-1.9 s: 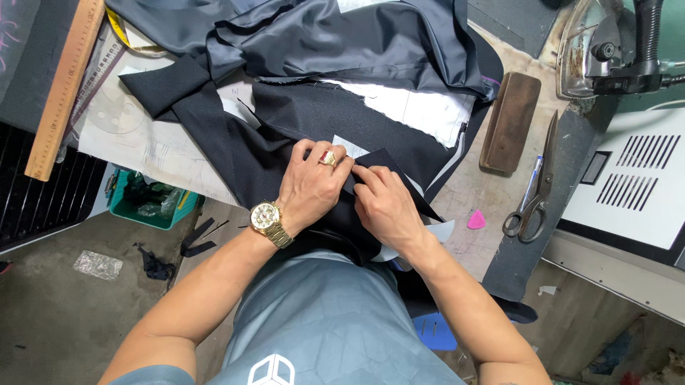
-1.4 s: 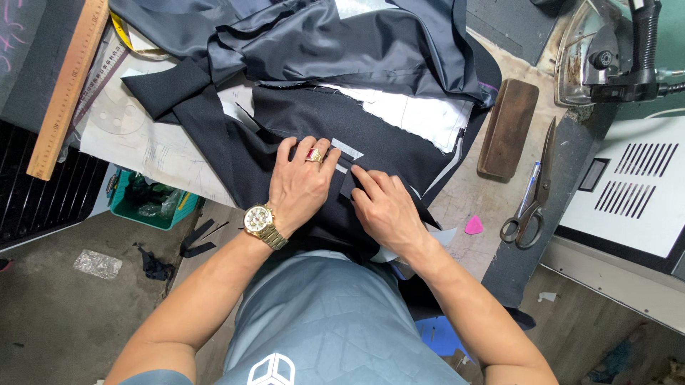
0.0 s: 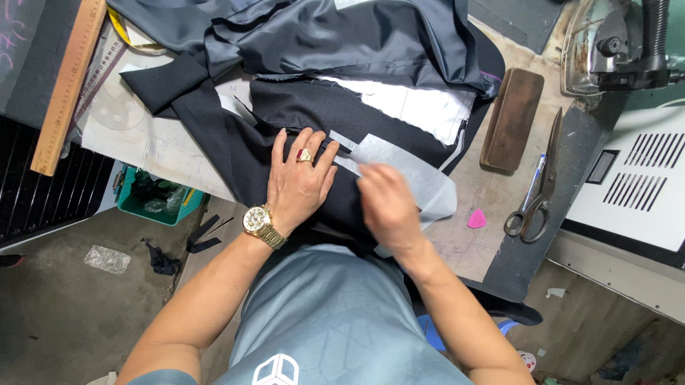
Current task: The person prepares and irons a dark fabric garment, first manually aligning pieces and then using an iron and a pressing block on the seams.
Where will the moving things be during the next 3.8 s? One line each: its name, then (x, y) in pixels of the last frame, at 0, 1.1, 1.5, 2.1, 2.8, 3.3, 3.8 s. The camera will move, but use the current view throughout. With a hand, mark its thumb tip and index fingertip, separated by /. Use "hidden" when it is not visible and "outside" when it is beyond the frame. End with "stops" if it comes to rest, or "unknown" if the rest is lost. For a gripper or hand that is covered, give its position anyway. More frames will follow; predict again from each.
left hand: (336, 165)/(337, 144) (333, 167)/(340, 147) (332, 168)/(339, 149) (332, 171)/(342, 153) (353, 163)/(335, 152) (342, 166)/(336, 152) (340, 165)/(338, 152)
right hand: (369, 187)/(363, 180) (389, 181)/(414, 149) (387, 234)/(383, 225) (350, 202)/(348, 190) (383, 187)/(408, 169) (394, 231)/(398, 231) (411, 230)/(432, 220)

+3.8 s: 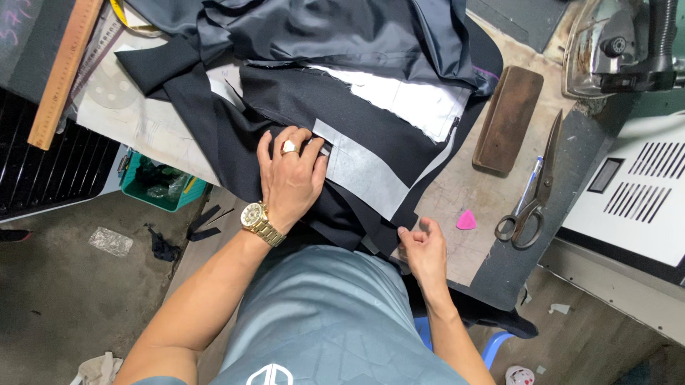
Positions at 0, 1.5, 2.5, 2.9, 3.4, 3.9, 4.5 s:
dark jacket with satin lining: (318, 105) (314, 101) (310, 101) (309, 101) (310, 98) stops
left hand: (323, 155)/(321, 141) (302, 162)/(289, 136) (324, 160)/(327, 144) (285, 138)/(285, 122) (254, 105)/(258, 108) (254, 105)/(254, 122) (287, 136)/(290, 118)
right hand: (398, 228)/(421, 220) (430, 178)/(426, 166) (333, 163)/(325, 156) (319, 158)/(315, 151) (306, 154)/(300, 143) (311, 158)/(297, 144) (315, 159)/(306, 146)

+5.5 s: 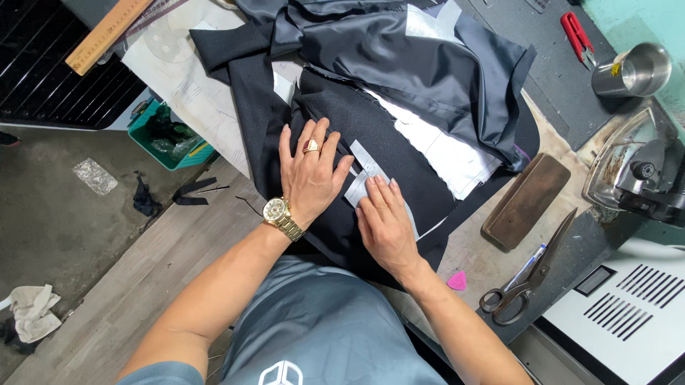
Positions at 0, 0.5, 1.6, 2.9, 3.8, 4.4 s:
left hand: (352, 155)/(336, 135) (348, 164)/(343, 142) (337, 200)/(384, 156) (342, 200)/(392, 168) (333, 204)/(392, 166) (333, 205)/(389, 163)
right hand: (356, 207)/(360, 197) (351, 199)/(353, 189) (355, 199)/(360, 190) (355, 207)/(358, 197) (345, 193)/(355, 184) (378, 180)/(378, 163)

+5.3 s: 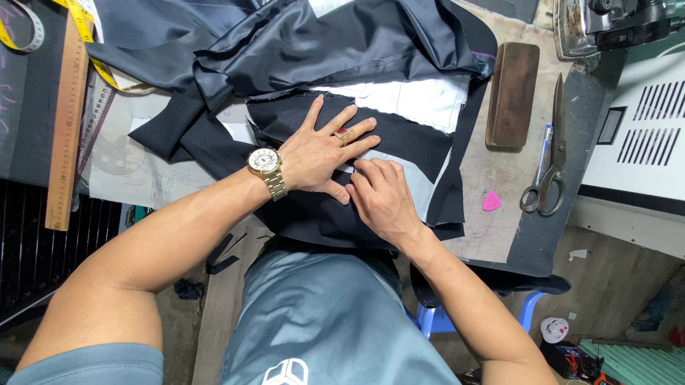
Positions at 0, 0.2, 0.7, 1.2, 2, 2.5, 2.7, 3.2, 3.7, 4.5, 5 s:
left hand: (346, 205)/(375, 139) (348, 200)/(375, 139) (340, 175)/(348, 155) (357, 167)/(347, 157) (345, 171)/(347, 159) (358, 170)/(348, 156) (359, 171)/(347, 158) (360, 170)/(347, 157) (358, 171)/(345, 156) (356, 171)/(345, 155) (307, 153)/(304, 131)
right hand: (349, 183)/(353, 178) (348, 185)/(354, 177) (348, 202)/(353, 186) (371, 209)/(373, 195) (387, 206)/(380, 198) (382, 211)/(372, 202) (402, 168)/(406, 154) (371, 88)/(361, 80) (437, 101)/(453, 81) (374, 171)/(369, 162) (349, 191)/(345, 180)

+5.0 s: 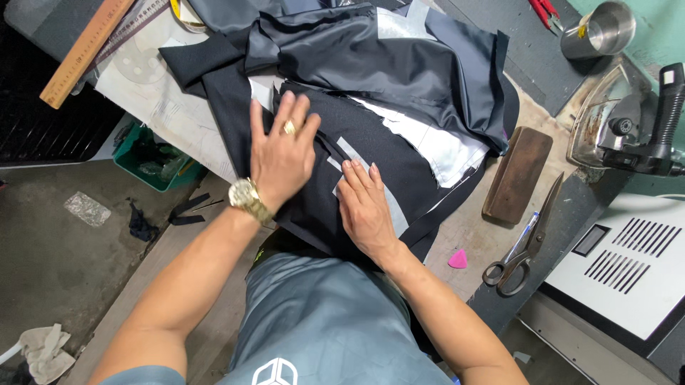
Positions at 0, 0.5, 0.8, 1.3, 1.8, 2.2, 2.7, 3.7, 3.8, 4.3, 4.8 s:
dark jacket with satin lining: (347, 118) (343, 118) (343, 117) (344, 118) (346, 116) (347, 114) (349, 118) (329, 119) (327, 118) (322, 116) (317, 111)
steam iron: (626, 126) (626, 126) (626, 126) (626, 126) (626, 126) (626, 126) (626, 131) (386, 200) (381, 196) (360, 182) (350, 172)
left hand: (314, 140)/(321, 119) (325, 174)/(329, 148) (325, 170)/(327, 145) (337, 168)/(341, 154) (345, 171)/(343, 155) (342, 170)/(347, 159) (347, 174)/(349, 162) (336, 184)/(342, 159) (332, 178)/(338, 155) (284, 112)/(284, 105) (274, 97)/(279, 96)
right hand: (337, 192)/(337, 181) (335, 194)/(338, 178) (331, 195)/(334, 181) (333, 195)/(339, 181) (344, 192)/(343, 181) (530, 144)/(544, 138) (645, 124)/(668, 114) (394, 211)/(415, 201) (388, 206)/(413, 202) (365, 191)/(396, 191) (354, 181)/(392, 184)

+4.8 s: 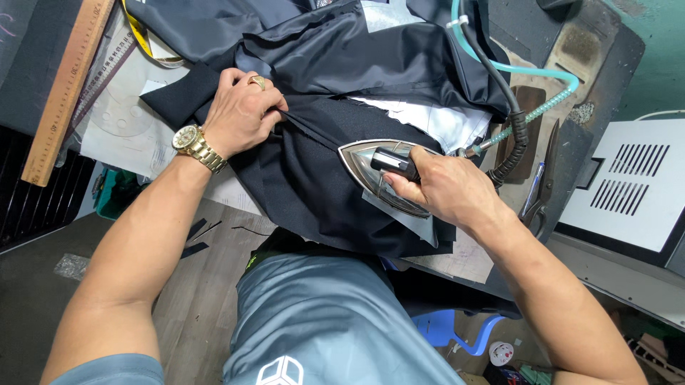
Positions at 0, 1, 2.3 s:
dark jacket with satin lining: (332, 118) (325, 110) (335, 91)
steam iron: (389, 173) (345, 141) (350, 111)
left hand: (278, 112)/(282, 110) (246, 96)/(250, 77) outside
right hand: (389, 179)/(425, 173) (340, 144)/(379, 141) (338, 145)/(377, 137)

